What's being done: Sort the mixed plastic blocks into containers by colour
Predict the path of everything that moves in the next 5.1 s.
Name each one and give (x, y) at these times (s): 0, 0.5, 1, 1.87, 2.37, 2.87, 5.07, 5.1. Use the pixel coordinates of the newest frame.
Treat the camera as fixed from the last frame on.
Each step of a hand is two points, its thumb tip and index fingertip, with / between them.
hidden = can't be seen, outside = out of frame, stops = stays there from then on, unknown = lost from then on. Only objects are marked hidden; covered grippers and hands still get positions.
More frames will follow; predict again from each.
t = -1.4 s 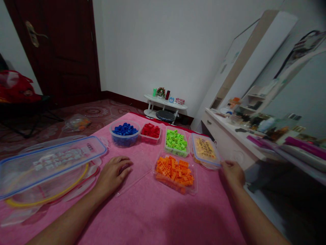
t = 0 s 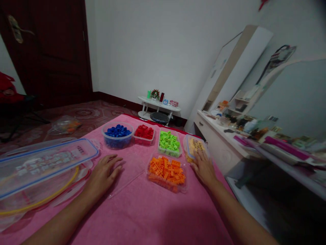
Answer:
blue-rimmed rectangular lid: (43, 165) (43, 165) (58, 142) (175, 130) hidden hidden (171, 139) (171, 139)
thin clear plastic lid: (125, 176) (125, 176) (125, 176) (125, 176) (125, 176) (125, 176) (170, 168) (170, 168)
left hand: (121, 166)/(122, 159) (101, 164)/(105, 153) (20, 174)/(35, 157) (128, 172)/(126, 159) (127, 172)/(126, 159) unknown
right hand: (194, 160)/(195, 150) (128, 207)/(116, 198) (128, 206)/(116, 200) (187, 136)/(187, 137) unknown

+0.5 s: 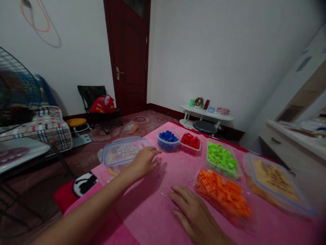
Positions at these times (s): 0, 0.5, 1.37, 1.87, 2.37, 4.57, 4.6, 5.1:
blue-rimmed rectangular lid: (126, 151) (136, 139) (232, 144) hidden hidden (224, 154) stops
thin clear plastic lid: (171, 178) (171, 178) (171, 178) (171, 178) (171, 178) (225, 191) (225, 191) (222, 192)
left hand: (158, 162)/(160, 154) (122, 155)/(127, 146) (176, 177)/(174, 163) (176, 176)/(174, 164) unknown
right hand: (180, 211)/(170, 196) (178, 209)/(169, 198) (252, 155)/(252, 157) unknown

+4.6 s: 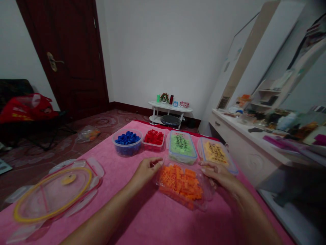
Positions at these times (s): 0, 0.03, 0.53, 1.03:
right hand: (201, 170)/(198, 165) (200, 171)/(198, 166) (195, 177)/(200, 178) (195, 176)/(197, 177)

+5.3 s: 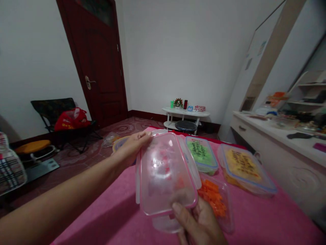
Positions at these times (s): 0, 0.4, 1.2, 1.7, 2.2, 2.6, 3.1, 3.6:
thin clear container for orange blocks: (214, 201) (214, 201) (214, 201) (214, 201) (214, 201) (214, 201) (214, 201) (186, 205)
thin clear plastic lid: (215, 196) (215, 196) (215, 196) (215, 196) (207, 195) (203, 197) (151, 176) (94, 201)
pink-rimmed rectangular lid: (166, 174) (178, 153) (169, 142) stops
left hand: (152, 133)/(154, 139) (167, 154)/(169, 152) (165, 141)/(162, 136) (178, 150)/(178, 144) (183, 174)/(182, 163) (177, 175)/(175, 161) (131, 174)/(125, 173) (75, 227)/(96, 206)
right hand: (175, 201)/(168, 200) (188, 180)/(180, 181) (214, 170)/(208, 175) (226, 176)/(224, 174) (229, 186)/(234, 196) (225, 177)/(224, 179) (196, 180)/(192, 173) (203, 179)/(200, 174)

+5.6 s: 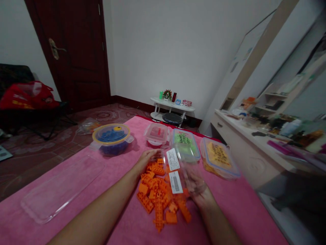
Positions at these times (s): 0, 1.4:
thin clear container for orange blocks: (178, 171) (232, 214)
right hand: (187, 169)/(182, 168) (224, 178)/(229, 161)

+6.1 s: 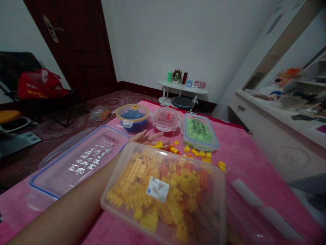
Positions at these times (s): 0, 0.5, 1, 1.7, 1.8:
clear rectangular container for yellow blocks: (166, 194) (187, 183) (297, 137) (242, 147) (242, 147)
right hand: (198, 236)/(188, 210) (212, 240)/(201, 206) outside (207, 154)/(204, 136) (203, 150)/(201, 135)

